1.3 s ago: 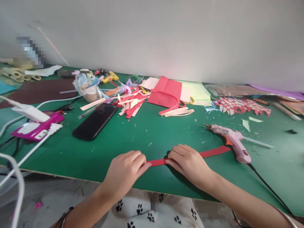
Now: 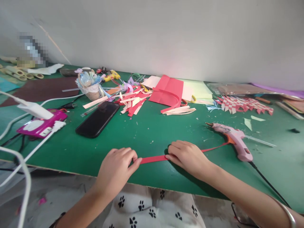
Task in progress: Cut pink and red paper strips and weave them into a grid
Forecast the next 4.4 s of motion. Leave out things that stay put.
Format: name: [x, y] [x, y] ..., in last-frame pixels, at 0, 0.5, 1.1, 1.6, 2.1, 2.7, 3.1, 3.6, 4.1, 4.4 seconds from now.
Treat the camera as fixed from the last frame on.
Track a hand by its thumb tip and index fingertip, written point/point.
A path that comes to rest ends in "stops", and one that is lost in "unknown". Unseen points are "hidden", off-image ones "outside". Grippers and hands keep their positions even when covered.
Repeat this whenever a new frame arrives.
long red paper strip: [177, 156] [180, 155] [180, 155] [168, 159] [167, 158] [157, 158] [157, 159] [157, 158] stops
left hand: [140, 156]/[133, 165] [171, 190]/[165, 160] [159, 188]/[152, 159] [183, 199]/[174, 164] [184, 191]/[176, 158] [167, 156]/[164, 161] [166, 155]/[161, 161] [165, 155]/[158, 160] [156, 155]/[148, 160] [140, 152]/[134, 159]
right hand: [167, 155]/[173, 158] [167, 155]/[173, 158] [186, 153]/[189, 156] [176, 158]/[179, 161] [187, 158]/[187, 159] [186, 157]/[187, 160] [186, 155]/[190, 160] [185, 155]/[191, 159] [193, 154]/[199, 159] [197, 154]/[201, 159]

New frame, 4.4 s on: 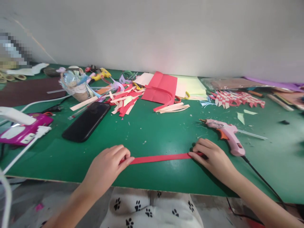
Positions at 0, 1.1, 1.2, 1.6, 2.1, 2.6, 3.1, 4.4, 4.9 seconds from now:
long red paper strip: [152, 159] [152, 156] [152, 156] [149, 157] [148, 157] [149, 157] [146, 157] [151, 155] [147, 156]
left hand: [131, 155]/[125, 163] [165, 199]/[166, 158] [162, 183]/[164, 155] [161, 158]/[160, 161] [156, 156]/[152, 159] [143, 155]/[136, 160] [111, 150]/[111, 150] [147, 190]/[148, 156] [138, 190]/[139, 156]
right hand: [191, 152]/[195, 158] [190, 152]/[195, 157] [190, 153]/[194, 157] [172, 159]/[174, 162] [168, 156]/[174, 160] [168, 157]/[173, 159] [168, 157]/[174, 160] [194, 151]/[196, 150] [141, 194]/[145, 154]

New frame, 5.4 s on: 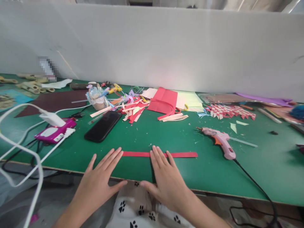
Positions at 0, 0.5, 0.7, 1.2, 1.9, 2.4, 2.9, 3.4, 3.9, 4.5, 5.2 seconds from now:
left hand: [126, 179]/[124, 152] [125, 180]/[124, 152] [125, 179]/[124, 151] [129, 169]/[129, 150] [177, 160]/[174, 160] [177, 158]/[173, 158] [164, 155]/[160, 155] [190, 193]/[187, 164] [180, 197]/[179, 159] [134, 179]/[138, 148] [120, 169]/[122, 144]
right hand: [139, 184]/[147, 152] [133, 187]/[140, 155] [161, 181]/[163, 154] [188, 166]/[185, 152] [190, 160]/[188, 163] [188, 157]/[189, 163] [188, 158]/[190, 162] [187, 158]/[189, 162] [187, 158]/[189, 162] [187, 158]/[189, 163] [155, 166]/[154, 147]

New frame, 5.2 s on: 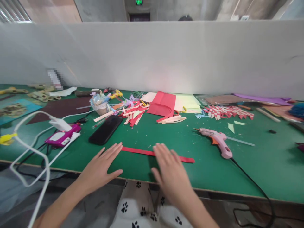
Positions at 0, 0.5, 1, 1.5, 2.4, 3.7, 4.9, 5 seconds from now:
long red paper strip: [152, 153] [151, 151] [150, 151] [146, 156] [135, 158] [150, 161] [147, 160] [143, 160]
left hand: [122, 170]/[124, 146] [122, 169]/[124, 146] [122, 168]/[124, 146] [154, 157]/[152, 156] [162, 154]/[158, 158] [158, 157]/[153, 161] [155, 158]/[151, 162] [157, 158]/[156, 157]
right hand: [154, 166]/[153, 148] [147, 172]/[152, 151] [186, 173]/[187, 153] [181, 162]/[176, 151] [173, 157]/[177, 167] [187, 151]/[184, 153] [178, 158]/[179, 160] [174, 158]/[178, 164]

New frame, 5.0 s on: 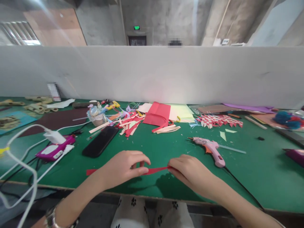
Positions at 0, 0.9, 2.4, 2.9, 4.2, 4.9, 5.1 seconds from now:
long red paper strip: [137, 172] [152, 156] [172, 157] [163, 160] [159, 172] [149, 174] [150, 174]
left hand: [150, 169]/[150, 168] [121, 149]/[118, 155] [153, 134]/[160, 128] [146, 123]/[143, 121] [161, 138]/[164, 133] [157, 133]/[157, 141] [157, 133]/[157, 142]
right hand: [168, 168]/[172, 175] [187, 160]/[197, 174] [155, 145]/[155, 143] [151, 142]/[148, 144] [159, 130]/[160, 136] [157, 135]/[160, 140] [156, 133]/[159, 141]

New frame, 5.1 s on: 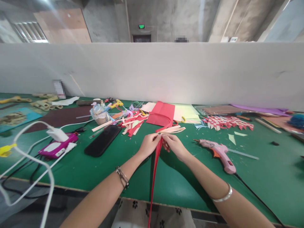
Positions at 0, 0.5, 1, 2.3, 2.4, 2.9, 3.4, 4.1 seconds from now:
long red paper strip: [154, 177] [154, 178] [159, 178] [160, 177] [160, 177] [161, 176] [162, 174] [161, 167]
left hand: [162, 134]/[161, 143] [160, 133]/[156, 142] [161, 133]/[160, 145] [160, 131]/[159, 143] [162, 132]/[161, 145] [158, 130]/[154, 142] [162, 133]/[160, 145] [162, 133]/[161, 145]

